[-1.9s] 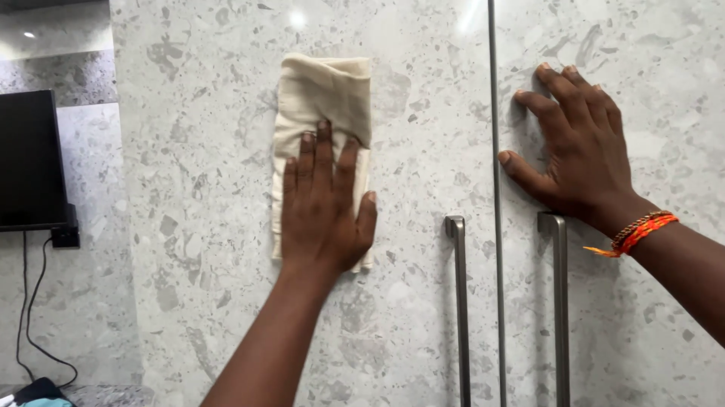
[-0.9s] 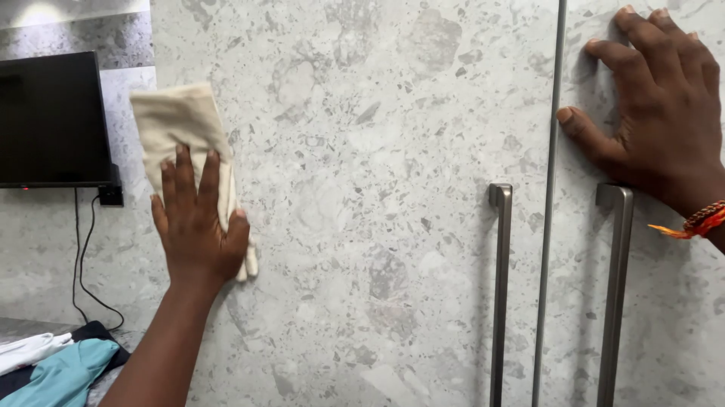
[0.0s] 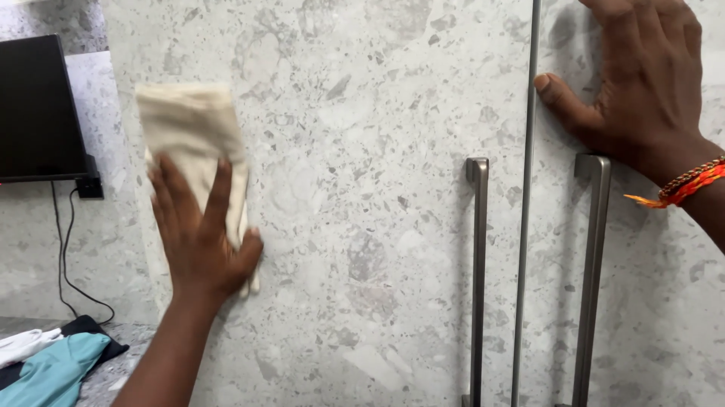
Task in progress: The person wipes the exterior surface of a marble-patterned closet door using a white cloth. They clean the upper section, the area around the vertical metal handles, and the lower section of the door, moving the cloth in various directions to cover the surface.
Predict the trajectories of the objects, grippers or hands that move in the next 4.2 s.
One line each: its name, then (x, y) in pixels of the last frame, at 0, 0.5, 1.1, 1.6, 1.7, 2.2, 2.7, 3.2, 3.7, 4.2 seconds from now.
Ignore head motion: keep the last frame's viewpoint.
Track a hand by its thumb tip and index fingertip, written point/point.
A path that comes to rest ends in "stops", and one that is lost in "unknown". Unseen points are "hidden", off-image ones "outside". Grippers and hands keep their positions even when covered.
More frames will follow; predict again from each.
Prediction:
white cloth: (197, 181) (178, 186) (210, 204) (272, 204) (274, 200) (303, 213) (354, 173) (395, 176) (406, 246) (403, 240)
left hand: (256, 231)/(223, 163) (234, 224)/(196, 155) (241, 238)/(220, 173) (302, 256)/(287, 180) (305, 250)/(290, 170) (328, 261)/(318, 190) (390, 226)/(368, 145) (418, 243)/(432, 157) (431, 318)/(453, 248) (436, 296)/(450, 231)
right hand: (556, 86)/(592, 18) (549, 86)/(585, 28) (560, 91)/(587, 40) (564, 92)/(588, 42) (563, 91)/(589, 43) (567, 90)/(592, 47) (556, 84)/(588, 35) (553, 82)/(588, 30) (549, 87)/(582, 31) (551, 87)/(587, 37)

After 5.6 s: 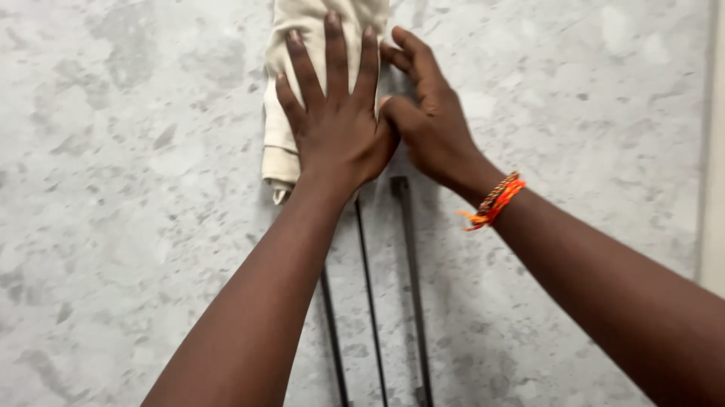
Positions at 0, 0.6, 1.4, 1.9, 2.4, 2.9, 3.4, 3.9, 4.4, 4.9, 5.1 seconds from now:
white cloth: (323, 85) (397, 108) (460, 107) (454, 151) (420, 175) (439, 183) (448, 212) (450, 239) (455, 273) (519, 285) (480, 295)
left hand: (379, 103)/(359, 33) (497, 176)/(477, 69) (475, 177)/(466, 136) (447, 256)/(422, 188) (391, 243)/(366, 193) (403, 247)/(388, 219) (413, 270)/(390, 233) (410, 274)/(389, 239) (415, 311)/(392, 274) (432, 382)/(403, 323) (428, 379)/(400, 324)
right hand: (389, 100)/(392, 30) (426, 106)/(466, 47) (477, 85)/(481, 37) (455, 147)/(476, 96) (398, 206)/(410, 147) (410, 206)/(409, 163) (416, 229)/(420, 191) (418, 261)/(424, 220) (420, 294)/(426, 255) (479, 287)/(509, 248) (450, 302)/(483, 263)

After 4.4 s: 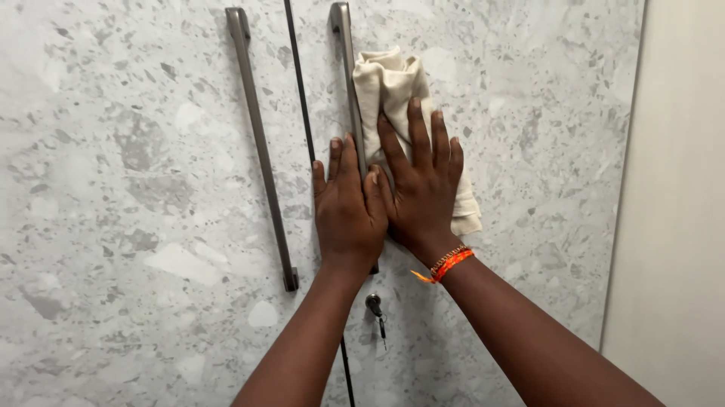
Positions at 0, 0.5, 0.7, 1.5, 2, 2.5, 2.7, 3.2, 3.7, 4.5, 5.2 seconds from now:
white cloth: (412, 138) (475, 150) (437, 164) (428, 178) (497, 153) (552, 133) (577, 132) (483, 115) (586, 105) (542, 132) (609, 131)
left hand: (370, 174)/(347, 138) (388, 257)/(360, 195) (385, 255)/(356, 195) (392, 253)/(366, 195) (394, 264)/(372, 203) (395, 273)/(369, 210) (395, 273)/(368, 208) (387, 277)/(365, 210) (395, 236)/(389, 193) (379, 188)/(381, 123) (379, 188)/(372, 115)
right hand: (377, 165)/(383, 118) (436, 158)/(466, 112) (407, 175)/(440, 131) (396, 204)/(406, 157) (458, 166)/(489, 120) (518, 140)/(559, 109) (539, 125)/(588, 106) (448, 131)/(467, 81) (558, 98)/(606, 76) (514, 128)/(549, 85) (585, 125)/(622, 101)

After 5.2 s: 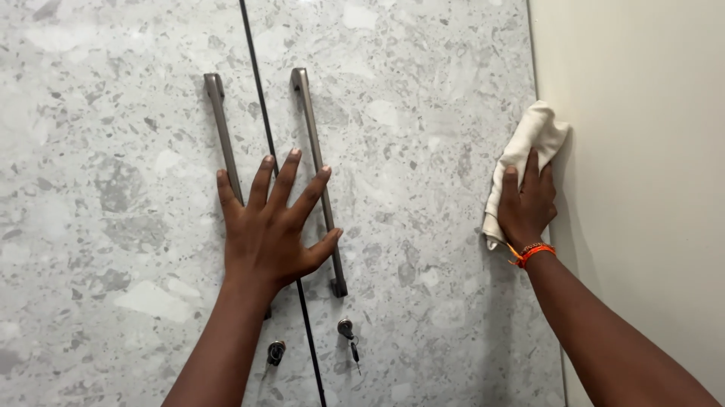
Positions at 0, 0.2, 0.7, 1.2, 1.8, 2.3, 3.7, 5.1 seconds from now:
white cloth: (524, 172) (477, 174) (423, 187) (510, 183) (459, 186) (529, 178) (525, 166) (503, 187)
left hand: (337, 230)/(325, 168) (336, 231)/(326, 167) (328, 239)/(318, 180) (336, 248)/(318, 185) (327, 258)/(319, 198) (325, 252)/(317, 197) (304, 251)/(309, 203) (309, 265)/(311, 214)
right hand: (505, 168)/(530, 148) (453, 179)/(486, 151) (404, 193)/(425, 156) (492, 183)/(519, 156) (442, 190)/(463, 161) (515, 171)/(533, 157) (505, 169)/(520, 144) (482, 195)/(492, 170)

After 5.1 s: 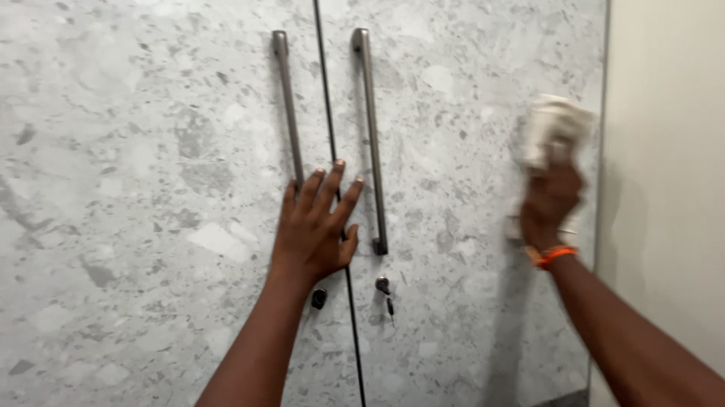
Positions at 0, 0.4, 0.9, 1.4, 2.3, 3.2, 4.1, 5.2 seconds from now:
white cloth: (551, 167) (417, 192) (559, 153) (546, 156) (500, 184) (477, 185) (576, 184) (539, 159)
left hand: (351, 227)/(356, 178) (354, 230)/(363, 180) (351, 234)/(365, 184) (355, 225)/(365, 179) (352, 227)/(364, 182) (349, 227)/(366, 179) (351, 229)/(367, 181) (366, 233)/(388, 184)
right hand: (527, 174)/(541, 149) (393, 220)/(394, 181) (548, 147)/(570, 127) (527, 156)/(554, 129) (482, 184)/(510, 155) (456, 194)/(480, 162) (558, 179)/(586, 159) (532, 167)/(552, 139)

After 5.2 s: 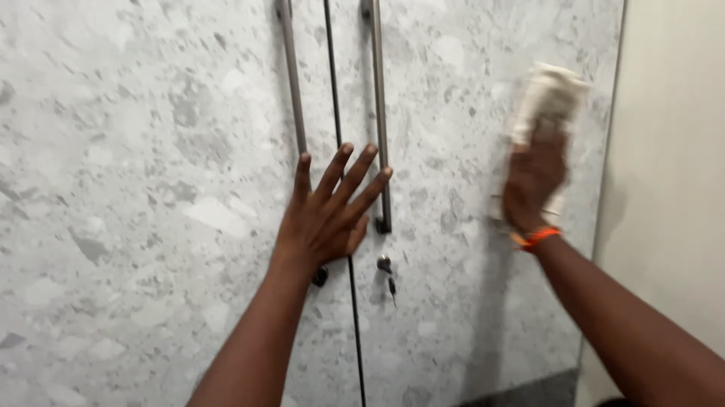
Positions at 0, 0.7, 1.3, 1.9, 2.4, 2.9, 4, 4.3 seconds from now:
white cloth: (539, 145) (561, 148) (438, 161) (536, 178) (425, 172) (374, 182) (303, 180) (298, 187)
left hand: (362, 217)/(385, 167) (362, 225)/(392, 180) (359, 228)/(389, 179) (386, 221)/(394, 172) (429, 219)/(404, 183) (366, 173)/(361, 178) (274, 168)/(273, 176) (271, 171)/(273, 180)
right hand: (532, 153)/(553, 124) (535, 149)/(559, 117) (429, 188)/(442, 148) (519, 177)/(552, 160) (415, 185)/(423, 153) (346, 221)/(364, 171) (266, 219)/(293, 159) (268, 219)/(284, 162)

